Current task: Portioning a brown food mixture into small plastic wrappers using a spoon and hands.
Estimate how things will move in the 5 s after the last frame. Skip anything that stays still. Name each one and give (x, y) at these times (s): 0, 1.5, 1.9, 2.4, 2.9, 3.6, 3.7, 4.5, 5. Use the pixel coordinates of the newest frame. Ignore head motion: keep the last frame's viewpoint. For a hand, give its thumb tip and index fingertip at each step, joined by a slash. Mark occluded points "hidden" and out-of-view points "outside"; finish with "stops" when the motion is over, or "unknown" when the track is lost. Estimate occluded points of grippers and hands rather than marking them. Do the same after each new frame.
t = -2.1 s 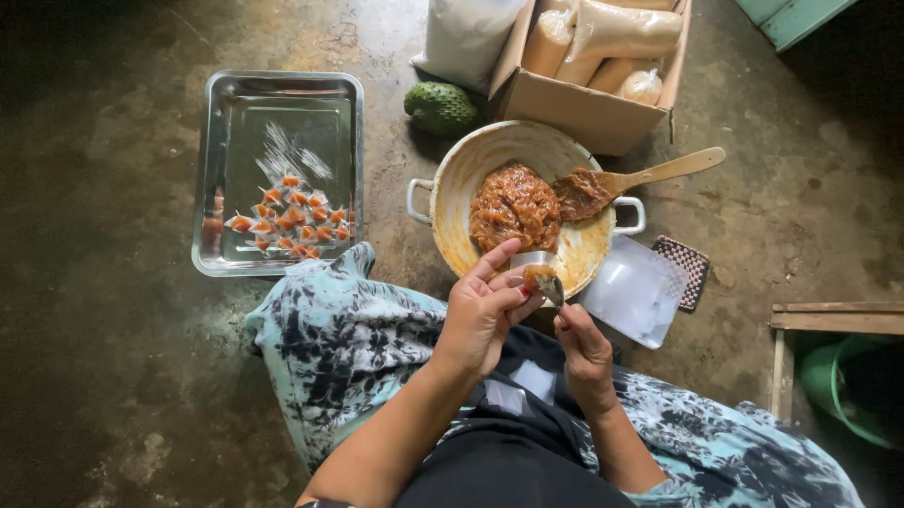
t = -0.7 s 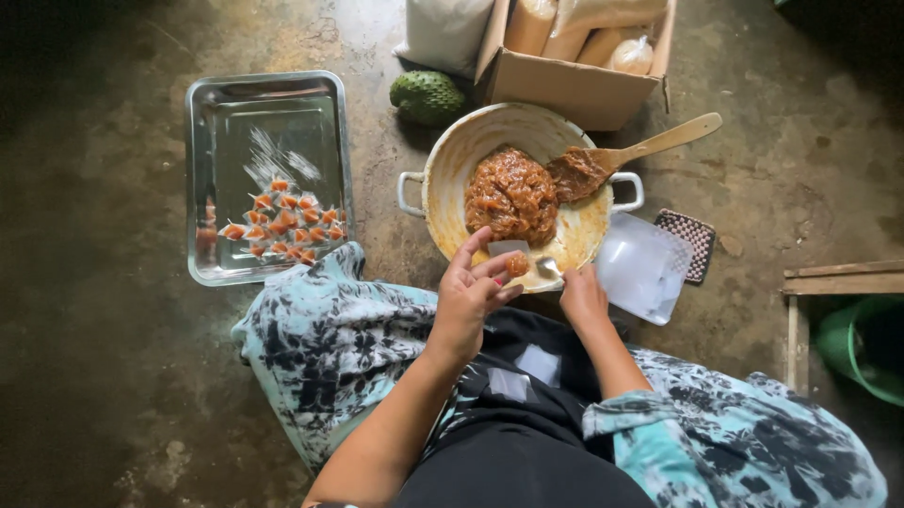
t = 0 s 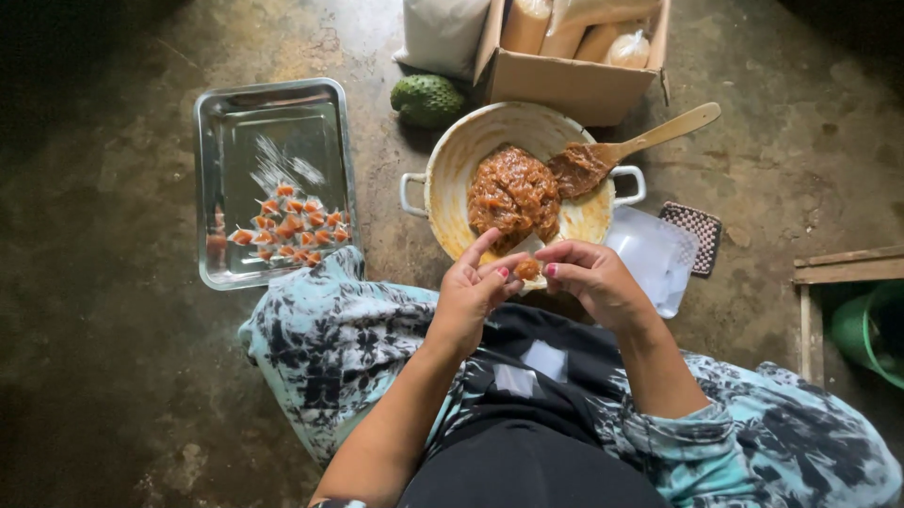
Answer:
small clear plastic wrapper: (527, 268) (558, 272) (582, 309) (578, 304) (587, 321) (578, 287) stops
left hand: (506, 274)/(495, 228) (565, 281)/(567, 256) (563, 302)/(574, 289) (573, 312)/(578, 279) (574, 327)/(584, 296) (559, 301)/(567, 265) (553, 292)/(574, 267) (550, 277)/(556, 259) (553, 281)/(560, 263)
right hand: (546, 269)/(540, 253) (583, 292)/(585, 287) (606, 286)/(600, 284) (601, 303)/(585, 264) (626, 317)/(553, 262) (589, 309)/(594, 289) (596, 303)/(594, 295) (582, 303)/(584, 268) (583, 304)/(582, 267)

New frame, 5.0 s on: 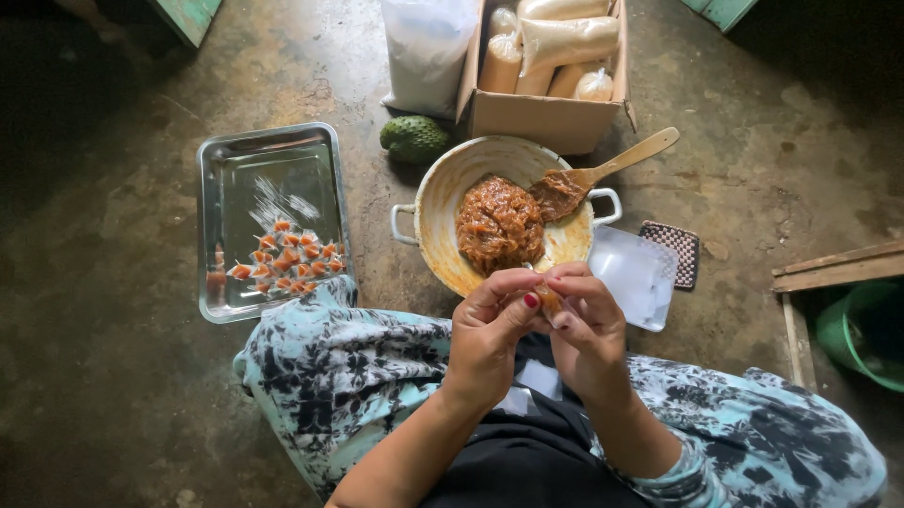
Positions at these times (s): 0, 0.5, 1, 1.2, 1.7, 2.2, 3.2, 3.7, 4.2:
small clear plastic wrapper: (549, 301) (556, 310) (559, 313) (560, 312) (551, 303) (557, 306) (536, 284) (534, 280) (549, 296)
left hand: (531, 296)/(537, 279) (543, 308)/(545, 288) (553, 319)/(553, 308) (555, 321)/(553, 309) (542, 314)/(545, 291) (552, 316)/(555, 296) (523, 288)/(529, 262) (517, 281)/(516, 257) (545, 302)/(544, 283)
right hand: (560, 315)/(556, 281) (566, 320)/(564, 298) (568, 323)/(571, 312) (570, 319)/(571, 313) (577, 302)/(568, 303) (570, 318)/(565, 312) (546, 283)/(549, 259) (556, 277)/(546, 262) (561, 298)/(550, 285)

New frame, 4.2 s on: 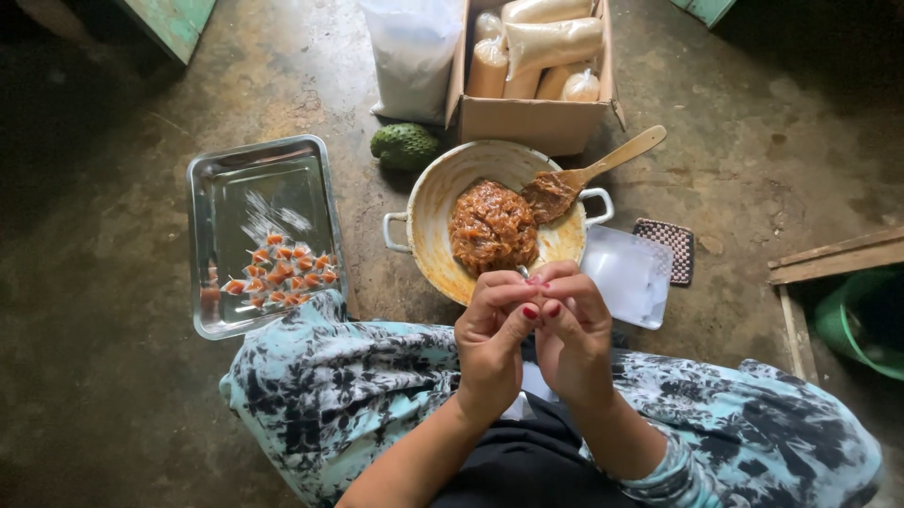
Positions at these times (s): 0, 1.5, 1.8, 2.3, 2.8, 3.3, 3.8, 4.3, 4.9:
small clear plastic wrapper: (538, 298) (539, 310) (540, 311) (541, 308) (530, 305) (531, 308) (265, 275) hidden hidden
left hand: (534, 303)/(533, 285) (533, 321)/(533, 309) (538, 321)/(534, 311) (537, 319)/(534, 310) (499, 301)/(519, 293) (527, 316)/(523, 302) (259, 291)/(264, 266) (221, 267)/(225, 256) (472, 311)/(476, 294)
right hand: (550, 300)/(538, 287) (551, 320)/(548, 308) (549, 321)/(549, 310) (549, 318)/(549, 307) (549, 303)/(543, 297) (538, 315)/(537, 307) (549, 300)/(541, 287) (545, 377)/(543, 358) (542, 373)/(540, 371)

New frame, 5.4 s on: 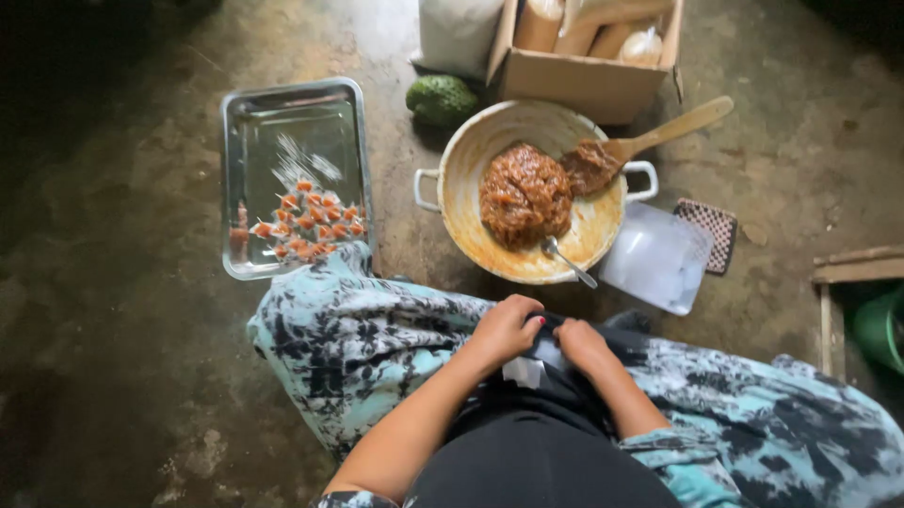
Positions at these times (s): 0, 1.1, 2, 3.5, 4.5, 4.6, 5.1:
small metal spoon: (568, 261) (554, 249) (556, 242) (560, 247) (557, 248) (555, 251) (560, 243)
left hand: (542, 319)/(544, 309) (526, 322)/(530, 320) (528, 327)/(532, 328) stops
right hand: (556, 339)/(563, 338) (571, 278)/(573, 263) (564, 253)/(564, 256) (579, 260)/(568, 258) stops

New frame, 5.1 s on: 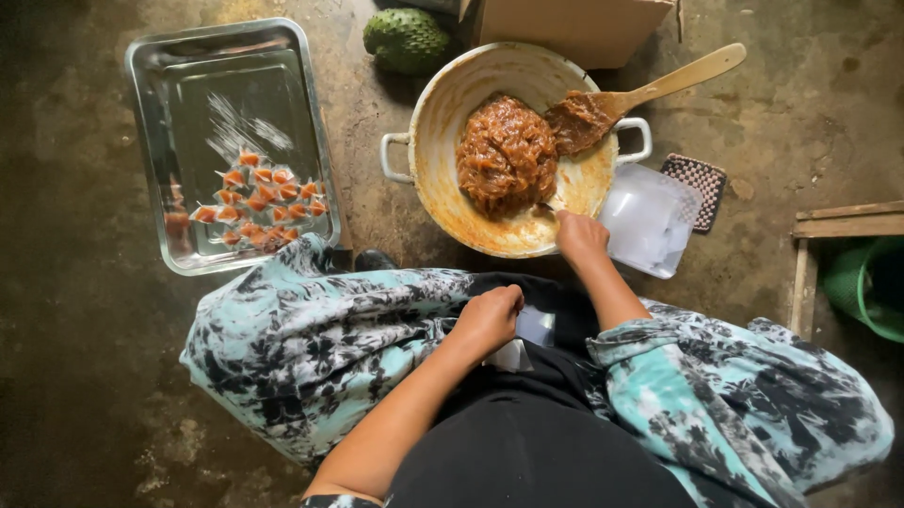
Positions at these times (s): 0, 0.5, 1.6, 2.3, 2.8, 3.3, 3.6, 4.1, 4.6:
small metal spoon: (548, 210) (542, 205) (533, 215) (551, 202) (548, 220) (536, 248) (540, 251) (544, 252) (543, 222)
small clear plastic wrapper: hidden hidden hidden (504, 273) (486, 229) (496, 238) (494, 242) (497, 241) (491, 230)
left hand: (514, 306)/(516, 309) (515, 305)/(518, 308) (510, 305)/(519, 305) (494, 264)/(507, 247) (486, 253)/(480, 214) (495, 259)/(481, 209) (493, 264)/(482, 215) (492, 262)/(480, 216) (478, 252)/(459, 209)
right hand: (565, 223)/(553, 219) (555, 218)/(547, 216) (544, 229)/(535, 229) (573, 224)/(561, 211) (576, 268)/(560, 242) (550, 285)/(543, 261) (552, 288)/(546, 268) (556, 286)/(551, 267) (552, 236)/(553, 237)

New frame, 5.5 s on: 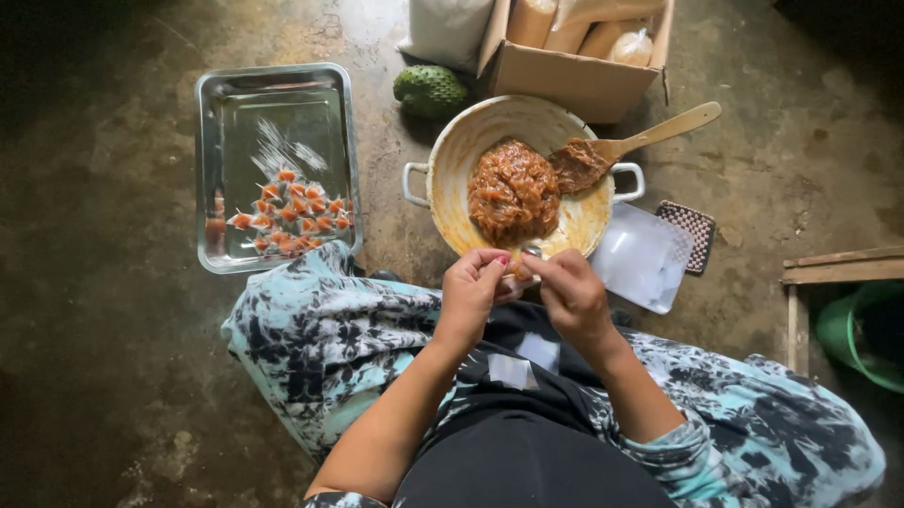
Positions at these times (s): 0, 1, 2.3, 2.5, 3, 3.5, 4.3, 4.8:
small clear plastic wrapper: (518, 265) (592, 289) (626, 298) (599, 312) (599, 289) (607, 287) (629, 293) (635, 289)
left hand: (501, 260)/(507, 255) (580, 291)/(579, 262) (594, 301)/(618, 282) (585, 294)/(598, 278) (575, 278)/(579, 265) (594, 279)/(600, 264) (624, 302)/(627, 283) (618, 295)/(623, 278)
right hand: (543, 276)/(523, 257) (616, 299)/(627, 300) (645, 317)/(647, 307) (632, 308)/(623, 309) (631, 305)/(635, 268) (625, 300)/(621, 275) (643, 309)/(640, 297) (658, 296)/(649, 284)

